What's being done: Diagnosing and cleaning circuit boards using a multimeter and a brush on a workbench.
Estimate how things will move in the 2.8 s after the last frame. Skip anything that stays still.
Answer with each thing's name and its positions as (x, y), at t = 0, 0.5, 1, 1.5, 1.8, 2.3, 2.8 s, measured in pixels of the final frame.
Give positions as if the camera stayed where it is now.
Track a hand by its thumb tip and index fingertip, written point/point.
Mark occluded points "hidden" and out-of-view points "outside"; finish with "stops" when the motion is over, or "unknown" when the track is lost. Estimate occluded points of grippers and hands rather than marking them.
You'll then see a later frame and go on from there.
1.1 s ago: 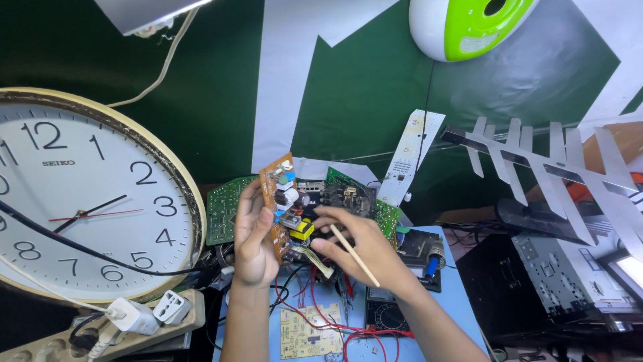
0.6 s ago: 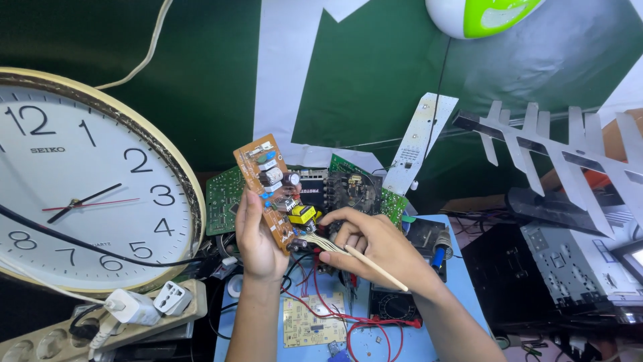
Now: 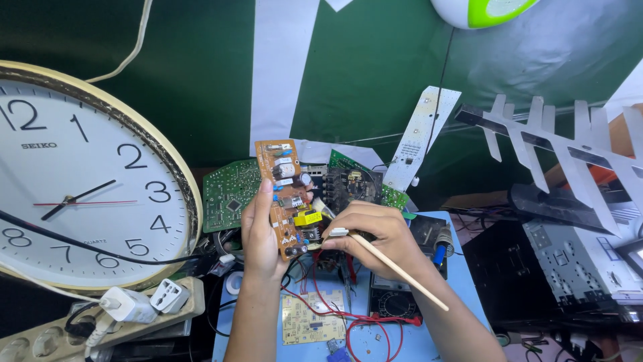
orange-brown circuit board with yellow transformer: (287, 199) (284, 193) (292, 191) (298, 188) stops
wooden-handled brush: (378, 254) (363, 263) (373, 255) (354, 238) (360, 243) (347, 250) (337, 247)
left hand: (267, 181)/(295, 180) (265, 184)/(278, 160) (280, 190)/(266, 155) (286, 201)/(268, 157) (324, 223)/(272, 155) (315, 212)/(274, 158) (312, 205)/(277, 161)
right hand: (321, 240)/(321, 239) (315, 227)/(315, 228) (323, 225)/(323, 224) (314, 236)/(320, 196) (314, 231)/(316, 203) (315, 230)/(321, 206) (309, 229)/(320, 207)

